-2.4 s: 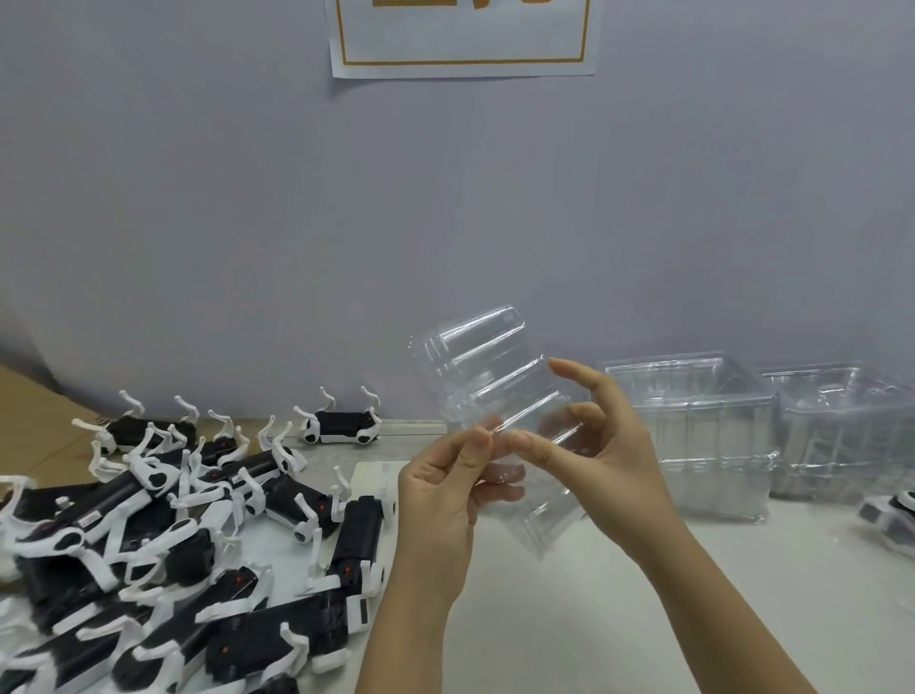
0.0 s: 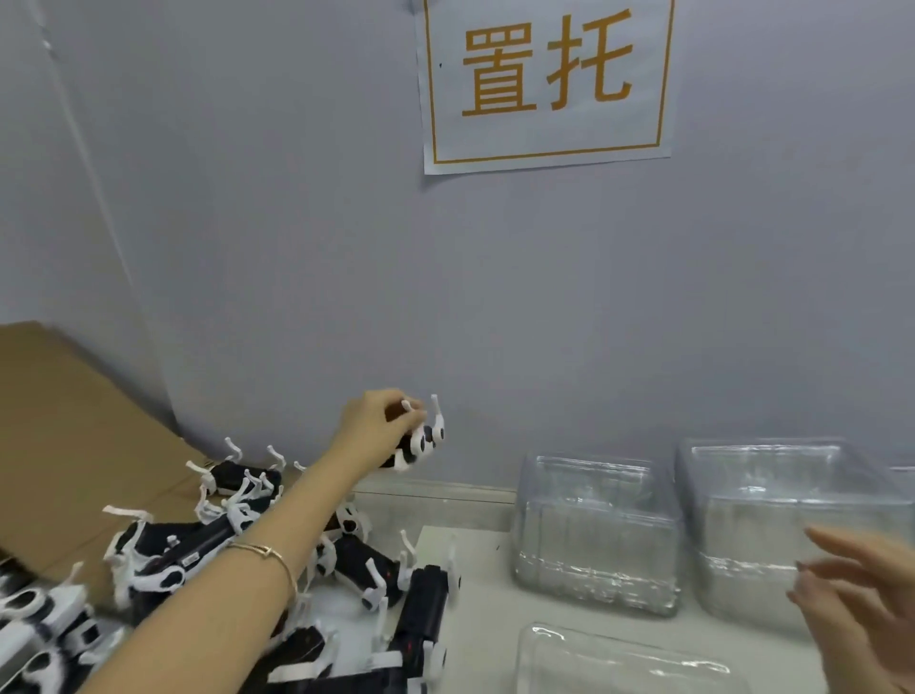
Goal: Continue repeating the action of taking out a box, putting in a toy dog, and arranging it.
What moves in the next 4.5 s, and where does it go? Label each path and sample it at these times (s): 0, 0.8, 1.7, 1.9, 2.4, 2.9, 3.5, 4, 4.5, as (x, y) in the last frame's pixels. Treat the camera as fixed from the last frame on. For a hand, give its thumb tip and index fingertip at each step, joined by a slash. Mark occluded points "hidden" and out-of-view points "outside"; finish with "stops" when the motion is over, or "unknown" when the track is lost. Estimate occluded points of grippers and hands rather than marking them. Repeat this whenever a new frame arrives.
clear plastic tray: (622, 670) (622, 670) (622, 670) (622, 670) (622, 670) (622, 670) outside outside (671, 624)
black and white toy dog: hidden (629, 545) (549, 546) (563, 577) (587, 588) outside outside (647, 650) (655, 593)

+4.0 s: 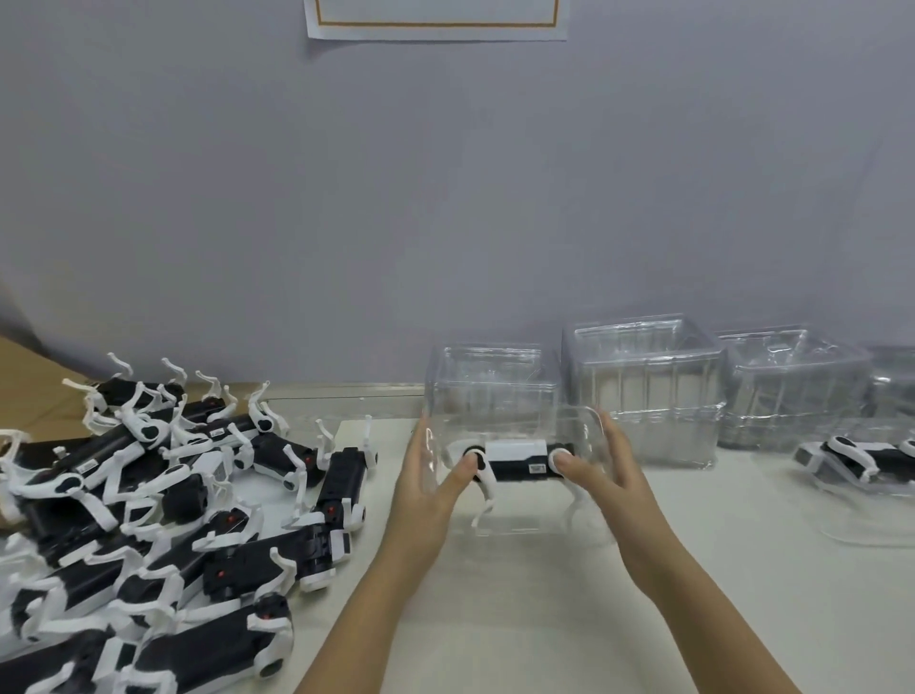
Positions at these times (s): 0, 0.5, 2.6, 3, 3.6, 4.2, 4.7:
clear plastic tray: (518, 472) (532, 438) hidden hidden hidden hidden hidden
black and white toy dog: (518, 462) (529, 429) hidden hidden hidden hidden hidden
left hand: (479, 459)/(435, 406) (403, 389)/(426, 358) unknown
right hand: (555, 454)/(589, 392) (558, 446)/(534, 433) unknown

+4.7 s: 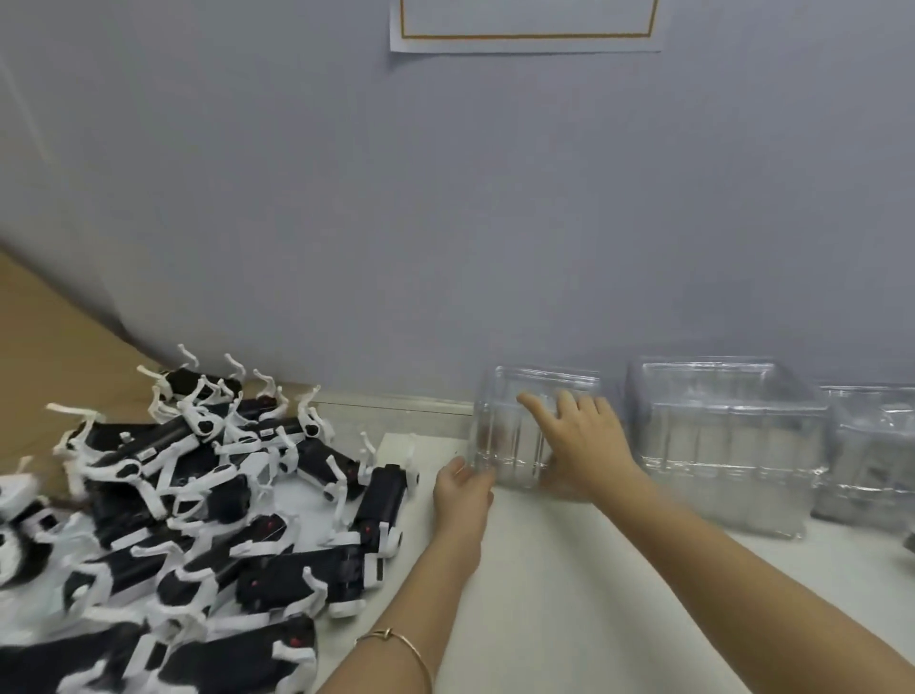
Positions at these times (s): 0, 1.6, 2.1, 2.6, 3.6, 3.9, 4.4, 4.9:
clear plastic tray: hidden hidden hidden (494, 548) (494, 548) (494, 548) (494, 548) (558, 645)
black and white toy dog: (150, 446) (150, 446) hidden hidden (513, 423) (507, 430) (563, 465) (546, 561)

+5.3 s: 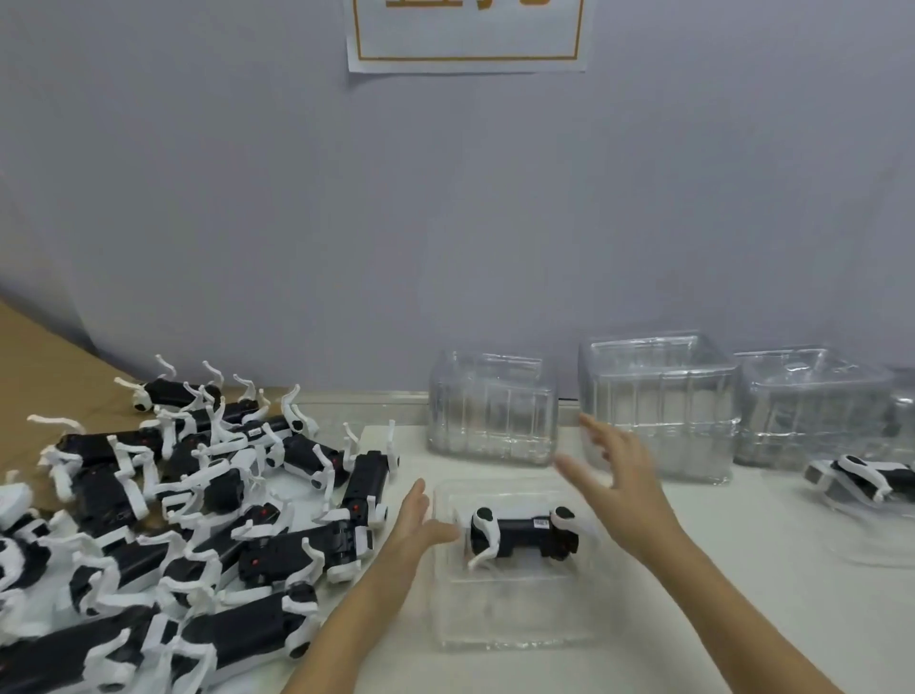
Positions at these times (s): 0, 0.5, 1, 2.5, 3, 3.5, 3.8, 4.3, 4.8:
clear plastic tray: (522, 565) (506, 477) (548, 462) (587, 523) hidden hidden hidden outside hidden
black and white toy dog: (523, 535) (506, 468) (532, 452) (595, 500) hidden hidden hidden outside hidden
left hand: (464, 538)/(430, 465) (478, 460)/(433, 404) (459, 432)/(453, 387) (516, 477)/(509, 494) unknown
right hand: (555, 456)/(569, 416) (536, 460)/(570, 408) (539, 458)/(485, 478) (613, 466)/(635, 427) unknown

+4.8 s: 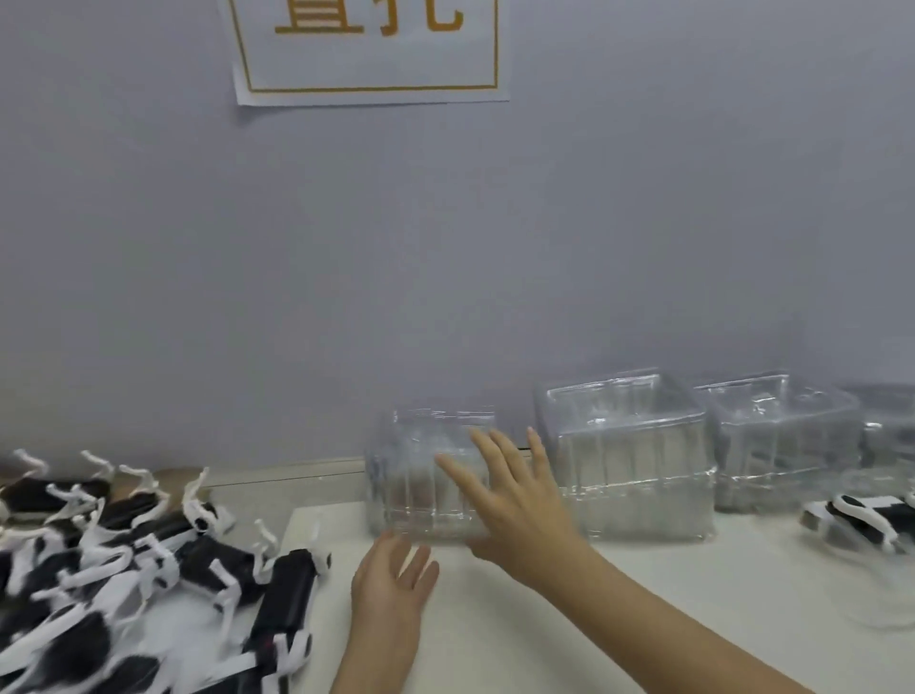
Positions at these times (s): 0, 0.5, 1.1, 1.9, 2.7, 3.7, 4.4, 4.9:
stack of clear plastic trays: (436, 475) (408, 450) (455, 458) (440, 489) (400, 491) (462, 471) hidden hidden
clear plastic tray: hidden hidden hidden hidden (479, 461) (578, 400) (451, 449) (440, 484)
left hand: (399, 539)/(405, 530) (422, 487)/(417, 500) (462, 466)/(433, 463) (444, 471)/(426, 508) (463, 478)/(413, 534) (448, 524)/(442, 539) (448, 463)/(449, 452) (396, 490)/(403, 476)
right hand: (481, 575)/(451, 471) (399, 526)/(431, 411) (452, 528)/(536, 388) (429, 531)/(512, 406) (489, 492)/(545, 406) (609, 442)/(679, 383) (447, 492)/(480, 407) (517, 444)/(505, 419)

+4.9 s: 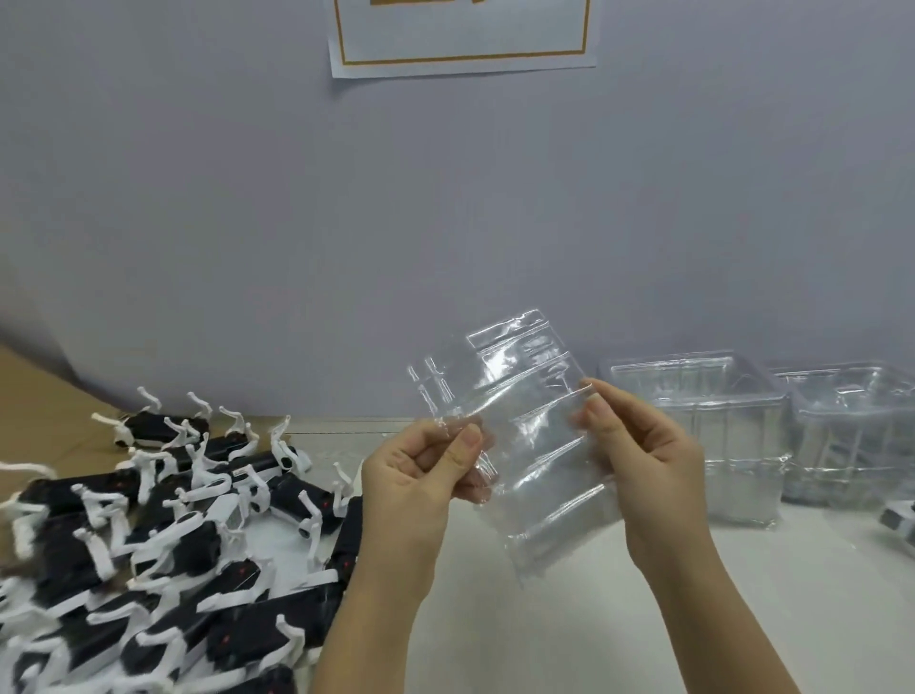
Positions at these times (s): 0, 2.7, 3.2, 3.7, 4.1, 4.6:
black and white toy dog: (223, 446) hidden hidden hidden (551, 409) (454, 402)

